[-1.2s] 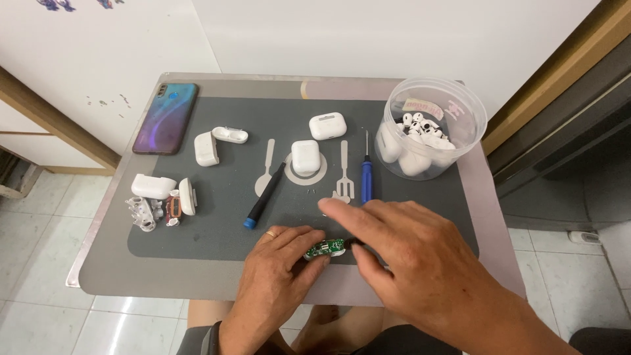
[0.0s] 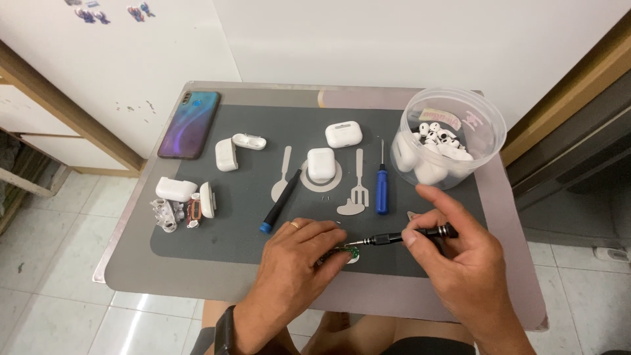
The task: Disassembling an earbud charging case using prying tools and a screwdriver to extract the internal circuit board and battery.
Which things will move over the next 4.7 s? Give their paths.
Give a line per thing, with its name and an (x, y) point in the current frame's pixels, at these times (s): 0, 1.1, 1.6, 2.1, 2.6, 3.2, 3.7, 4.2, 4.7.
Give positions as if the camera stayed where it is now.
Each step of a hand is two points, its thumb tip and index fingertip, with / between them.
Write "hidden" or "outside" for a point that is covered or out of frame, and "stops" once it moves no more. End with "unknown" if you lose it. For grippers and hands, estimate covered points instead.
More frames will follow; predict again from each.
black precision screwdriver: (399, 237) (388, 239) (377, 239) (369, 237) (366, 234) (368, 235) (368, 237) (377, 231) (385, 231)
green circuit board assembly with white case insert: (345, 252) (340, 253) (335, 254) (332, 254) (326, 252) (330, 261) (275, 190) (233, 137) hidden
left hand: (349, 252)/(344, 234) (338, 271)/(326, 236) (330, 257)/(329, 245) (321, 254)/(322, 250) (311, 246)/(311, 250) (333, 271)/(329, 260) (254, 194)/(252, 198) (238, 151)/(234, 161) (261, 146)/(255, 162)
right hand: (410, 233)/(418, 189) (394, 241)/(399, 226) (380, 245)/(381, 231) (369, 254)/(360, 235) (382, 252)/(366, 240) (381, 249)/(366, 239) (382, 250)/(369, 240) (391, 248)/(380, 232) (399, 241)/(390, 231)

